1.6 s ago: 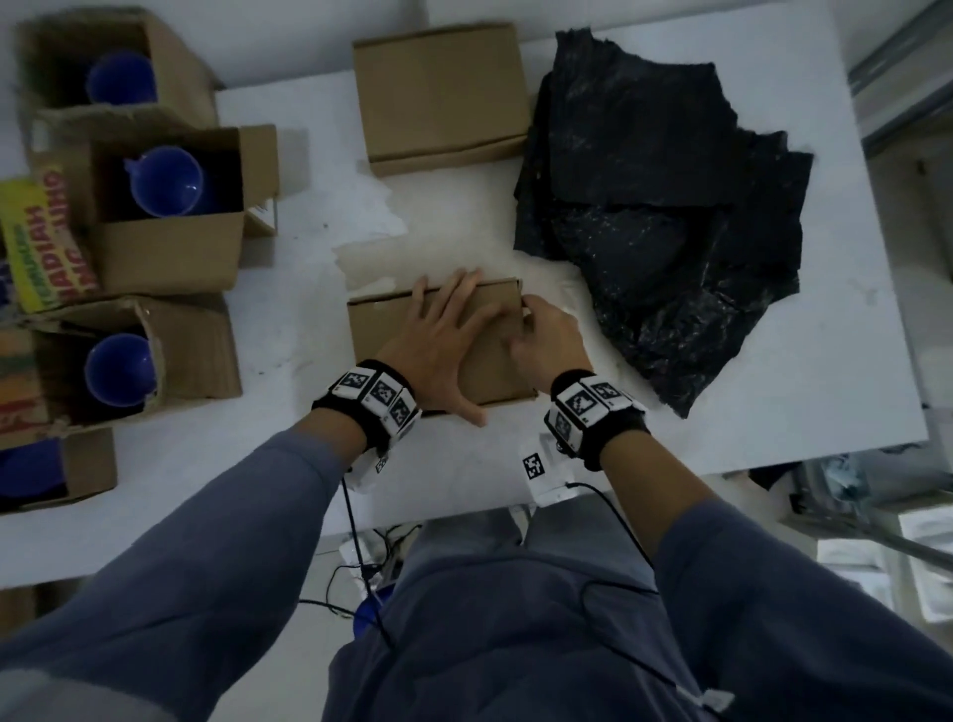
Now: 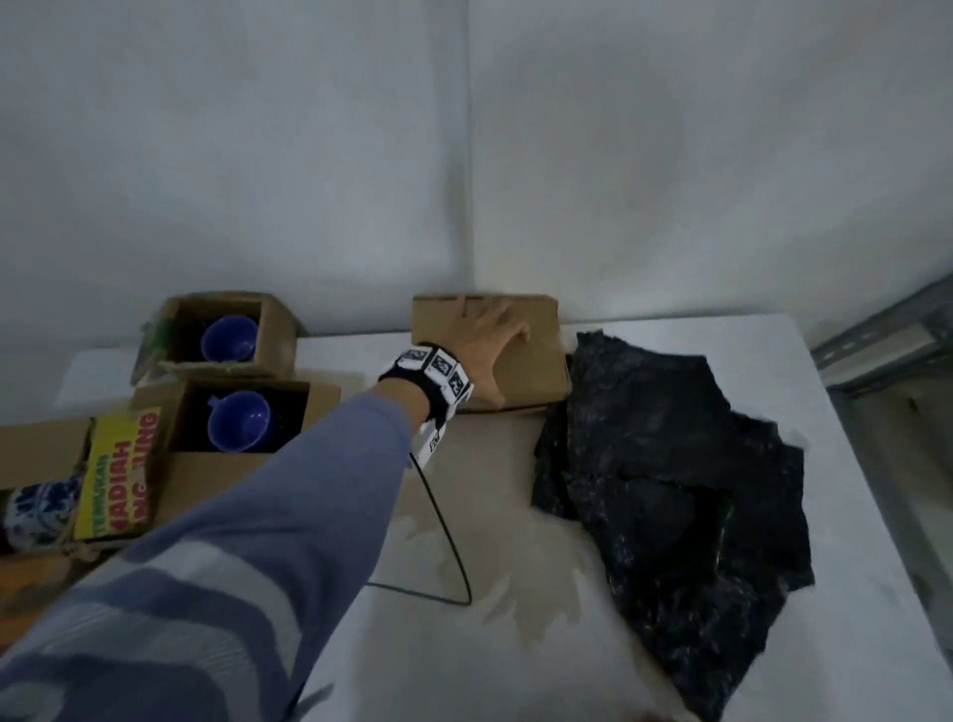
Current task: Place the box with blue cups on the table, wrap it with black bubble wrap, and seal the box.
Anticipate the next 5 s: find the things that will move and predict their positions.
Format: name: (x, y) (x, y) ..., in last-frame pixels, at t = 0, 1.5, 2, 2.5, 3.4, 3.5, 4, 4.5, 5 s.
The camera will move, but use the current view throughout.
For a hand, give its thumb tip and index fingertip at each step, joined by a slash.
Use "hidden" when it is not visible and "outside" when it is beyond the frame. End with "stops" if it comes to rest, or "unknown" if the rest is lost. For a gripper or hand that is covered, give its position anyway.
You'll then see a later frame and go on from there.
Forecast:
small orange-flapped box with blue cup: (37, 588) (37, 588) hidden hidden (448, 548) (445, 543) (445, 563) (456, 567) (456, 567)
black bubble wrap strip: hidden hidden hidden hidden hidden hidden (622, 458) (622, 458) (641, 457)
black bubble wrap sheet: (651, 417) (651, 417) (651, 417) (651, 417) (651, 417) (646, 411) (649, 371) (693, 318) (685, 376)

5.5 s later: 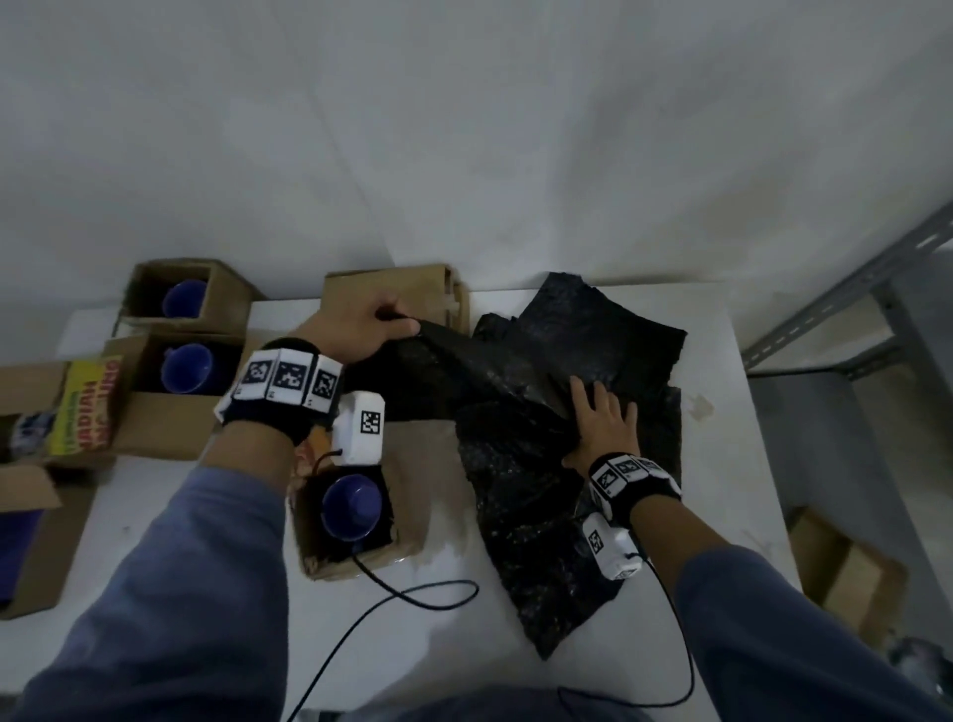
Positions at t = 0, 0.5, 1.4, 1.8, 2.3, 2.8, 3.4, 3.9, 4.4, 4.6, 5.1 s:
black bubble wrap strip: (435, 372) (343, 359) (319, 511) (311, 509) (333, 502) (315, 506) (332, 491) (326, 496) (335, 498) (341, 492) (329, 497)
left hand: (418, 325)/(404, 331) (305, 291)/(317, 289) (240, 499)/(233, 464) (326, 543)/(325, 476) (324, 541)/(319, 493) (322, 524)/(334, 477) (319, 514)/(333, 511) (333, 503)/(343, 476) (342, 500)/(360, 503) (354, 488)/(373, 498) (340, 500)/(361, 495)
right hand: (563, 458)/(579, 375) (459, 348)/(471, 268) (376, 462)/(387, 416) (380, 515)/(366, 459) (382, 506)/(374, 461) (358, 501)/(357, 467) (336, 515)/(370, 462) (343, 508)/(361, 471) (331, 512)/(374, 463) (336, 513)/(376, 470) (341, 505)/(364, 466)

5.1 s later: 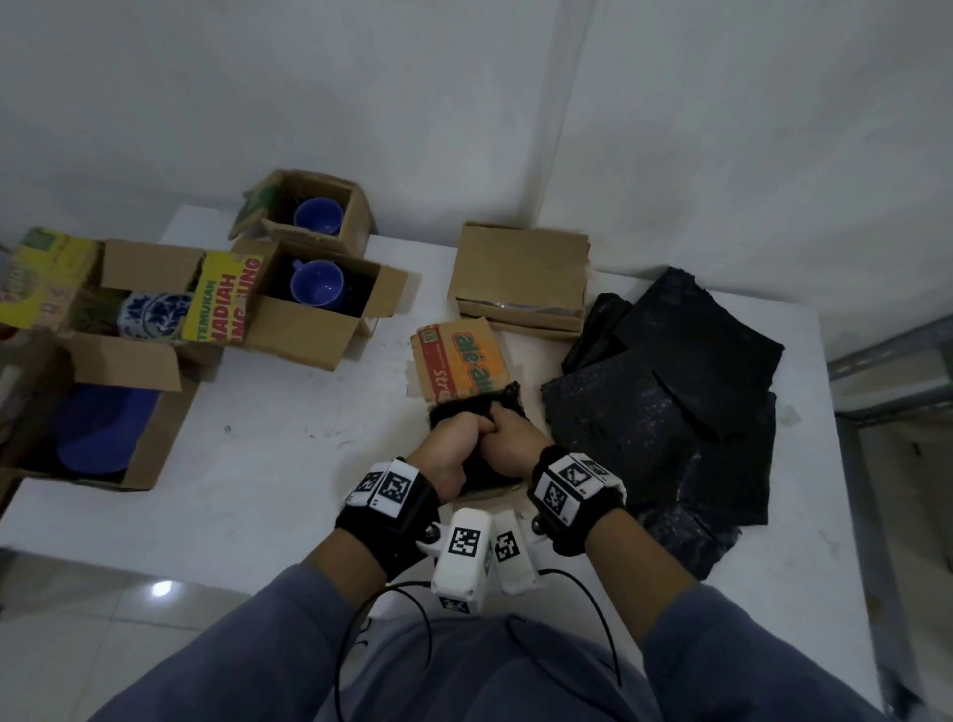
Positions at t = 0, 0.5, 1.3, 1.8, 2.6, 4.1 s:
black bubble wrap strip: (476, 429) (481, 422) (480, 422) (479, 418) (478, 421) (480, 455)
left hand: (489, 433)/(500, 433) (485, 416)/(496, 426) (494, 396)/(508, 410) (490, 393)/(499, 410) (486, 394)/(511, 415) (497, 428)/(497, 428)
right hand: (485, 438)/(495, 409) (460, 443)/(485, 424) (480, 444)/(501, 413) (472, 430)/(481, 418) (477, 442)/(497, 405) (513, 419)/(512, 405)

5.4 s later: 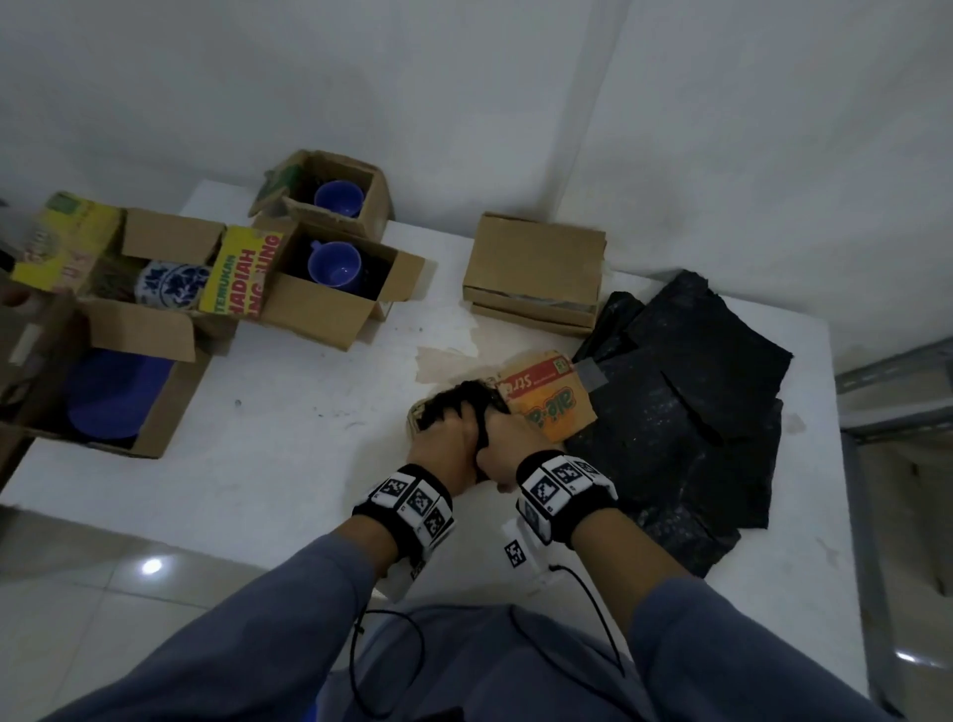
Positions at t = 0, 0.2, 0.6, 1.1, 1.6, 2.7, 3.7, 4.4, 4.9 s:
black bubble wrap strip: (465, 412) (467, 412) (463, 407) (466, 411) (465, 410) (463, 411) (466, 418) (471, 408) (483, 420)
left hand: (476, 456)/(464, 400) (476, 454)/(465, 398) (471, 454)/(468, 407) (480, 457)/(475, 408) (475, 457)/(475, 408) (471, 446)/(465, 405) (485, 468)/(465, 402) (479, 437)/(458, 399) (483, 441)/(478, 410)
right hand: (488, 449)/(487, 439) (482, 448)/(491, 447) (477, 443)/(486, 439) (479, 449)/(482, 442) (477, 441)/(481, 419) (468, 439)/(470, 406) (491, 453)/(494, 432) (486, 456)/(497, 419) (482, 443)/(493, 418)

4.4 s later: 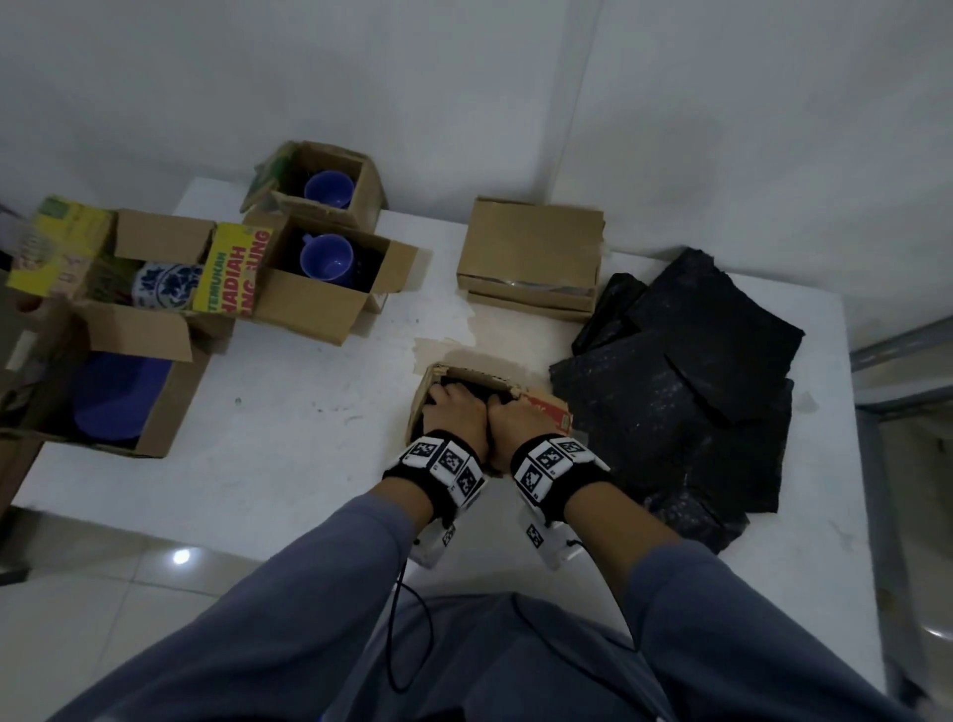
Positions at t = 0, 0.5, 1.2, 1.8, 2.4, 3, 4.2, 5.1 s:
small orange-flapped box with blue cup: (469, 412) (477, 416) (470, 412) (466, 412) (472, 421) (447, 422) (442, 414) (444, 411)
black bubble wrap strip: (468, 399) (480, 411) (472, 400) (468, 417) (466, 425) hidden hidden hidden
left hand: (477, 429)/(455, 391) (481, 432)/(475, 400) (486, 433)/(477, 386) (454, 436)/(470, 387) (429, 429)/(440, 413) (420, 417)/(418, 405) (413, 438)/(409, 429) (434, 427)/(420, 403)
right hand: (484, 447)/(495, 409) (480, 434)/(491, 408) (481, 431)/(490, 409) (487, 428)/(483, 401) (542, 424)/(578, 439) (465, 463)/(476, 440) (434, 426)/(456, 380) (445, 424)/(459, 385)

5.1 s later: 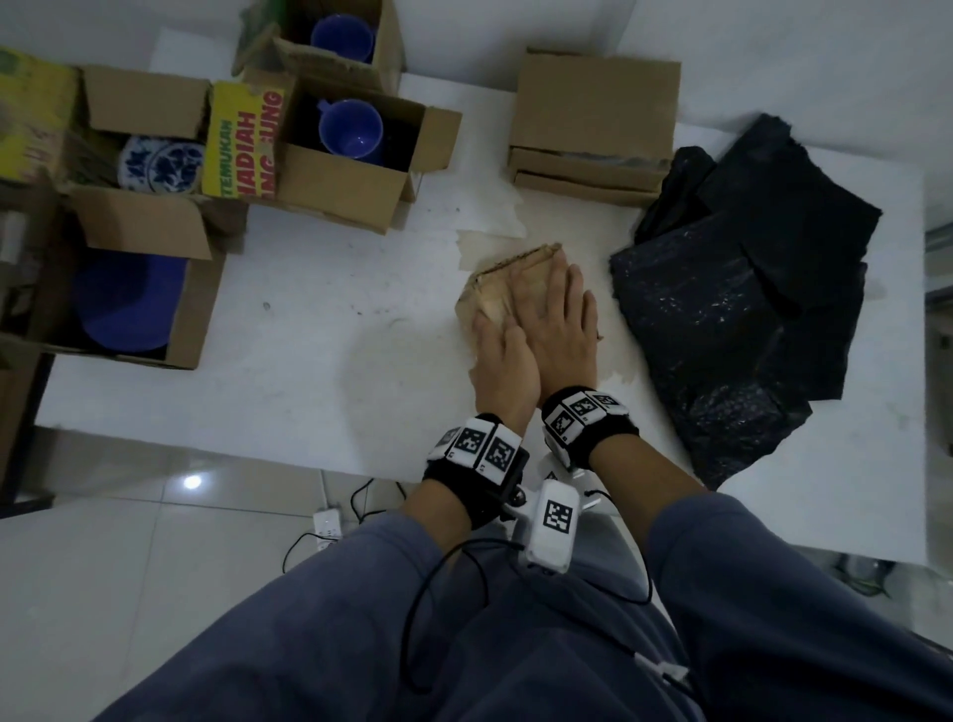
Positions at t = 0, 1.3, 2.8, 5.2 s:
small orange-flapped box with blue cup: (514, 302) (543, 290) (619, 67) (666, 66)
left hand: (511, 317)/(485, 296) (518, 344)/(490, 304) (591, 82)/(573, 73) unknown
right hand: (514, 318)/(524, 275) (496, 338)/(520, 273) (618, 151)/(671, 74) unknown

